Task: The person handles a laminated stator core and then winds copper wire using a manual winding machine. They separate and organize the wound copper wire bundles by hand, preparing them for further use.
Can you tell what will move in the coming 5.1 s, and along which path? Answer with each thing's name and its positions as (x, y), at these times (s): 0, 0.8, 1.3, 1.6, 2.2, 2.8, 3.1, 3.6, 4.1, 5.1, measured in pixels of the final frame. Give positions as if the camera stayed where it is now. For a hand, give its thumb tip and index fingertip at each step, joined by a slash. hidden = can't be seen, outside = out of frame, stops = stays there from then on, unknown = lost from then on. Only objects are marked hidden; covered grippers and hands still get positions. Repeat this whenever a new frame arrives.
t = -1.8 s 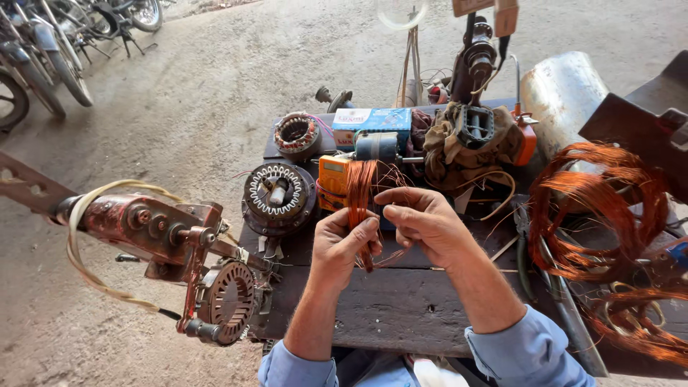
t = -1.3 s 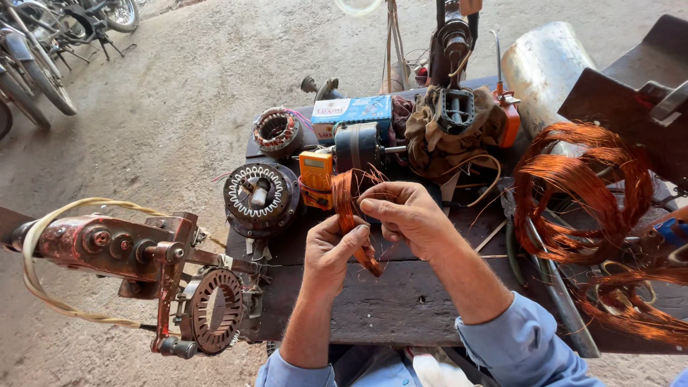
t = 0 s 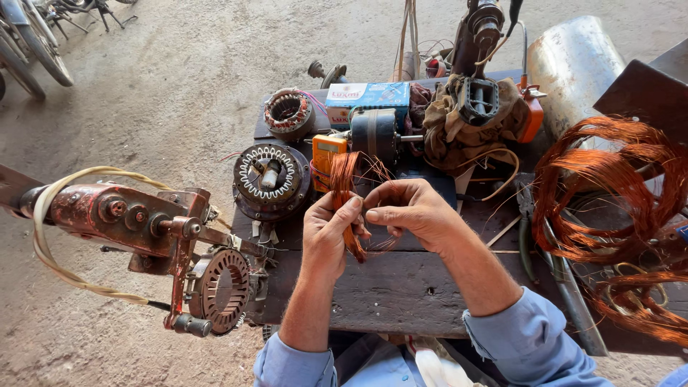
small copper wire bundle: (345, 200) (346, 196) (352, 198) (361, 198) (350, 196) (349, 201) stops
left hand: (353, 200)/(359, 201) (350, 197)/(357, 197) (359, 197)/(366, 196) (354, 197)/(359, 189) (354, 199)/(355, 190) (346, 198)/(350, 194) (343, 198)/(347, 197) (342, 194)/(342, 191) (346, 197)/(345, 191) (348, 199)/(351, 190)
right hand: (372, 213)/(367, 203) (394, 188)/(394, 190) (372, 210)/(368, 207) (401, 171)/(400, 176) (375, 206)/(370, 199) (374, 207)/(372, 206) (374, 207)/(373, 206) (373, 217)/(368, 209) (374, 214)/(370, 211) (374, 204)/(368, 203)

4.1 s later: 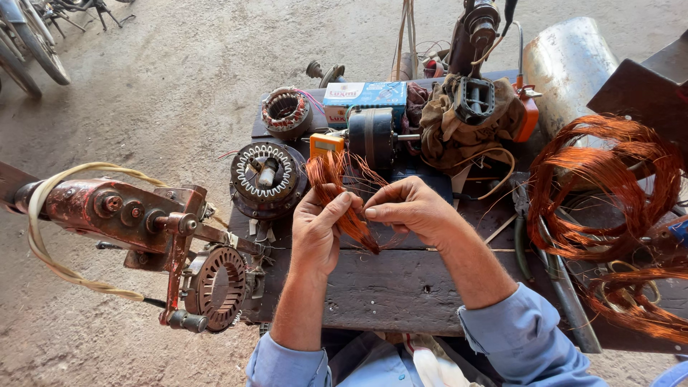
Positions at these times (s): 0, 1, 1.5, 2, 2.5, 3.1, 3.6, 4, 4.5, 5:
left hand: (343, 195)/(342, 189) (345, 197)/(347, 188) (344, 195)/(348, 191) (342, 199)/(348, 197) (342, 198)/(348, 196) (345, 197)/(349, 188) (341, 194)/(344, 192) (341, 195)/(346, 196) (349, 202)/(352, 200) (346, 199)/(352, 197)
right hand: (371, 212)/(367, 209) (371, 201)/(365, 200) (368, 214)/(364, 211) (370, 211)/(368, 210) (378, 190)/(373, 195) (385, 177)/(383, 182) (363, 219)/(360, 212) (368, 208)/(365, 208) (372, 207)/(370, 210) (372, 201)/(366, 202)

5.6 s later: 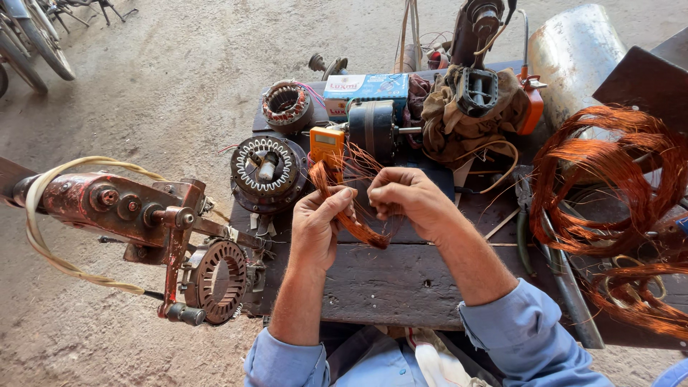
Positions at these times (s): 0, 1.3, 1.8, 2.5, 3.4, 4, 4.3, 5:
left hand: (344, 193)/(350, 191) (339, 192)/(346, 191) (340, 191)/(345, 190) (345, 191)/(348, 191) (343, 189)/(347, 188) (343, 189)/(347, 185) (343, 189)/(345, 185) (343, 192)/(345, 176)
right hand: (373, 190)/(374, 192) (377, 190)/(378, 193) (370, 204)/(374, 194) (370, 201)/(367, 201) (366, 215)/(363, 208) (380, 187)/(381, 190) (359, 225)/(364, 213) (382, 178)/(383, 182)

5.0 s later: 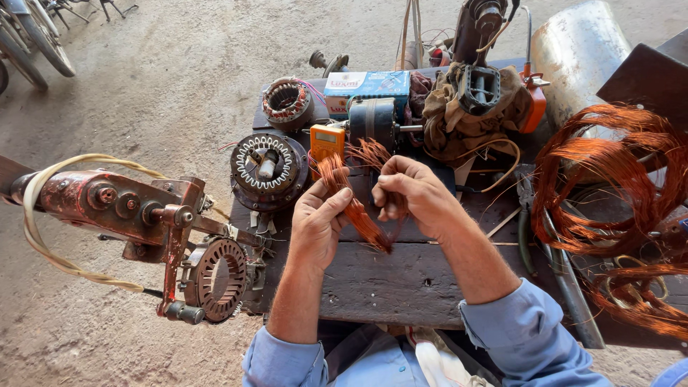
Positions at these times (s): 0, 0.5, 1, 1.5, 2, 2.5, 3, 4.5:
left hand: (343, 190)/(346, 174) (345, 193)/(346, 181) (345, 192)/(346, 182) (330, 182)/(333, 182) (330, 179)/(333, 174) (347, 200)/(343, 187) (343, 199)/(342, 188) (346, 190)/(344, 179)
right hand: (383, 176)/(384, 180) (368, 203)/(365, 197) (368, 205)/(366, 203) (367, 200)/(365, 197) (362, 209)/(360, 207) (363, 214)/(360, 210) (371, 187)/(370, 191) (364, 209)/(364, 205)

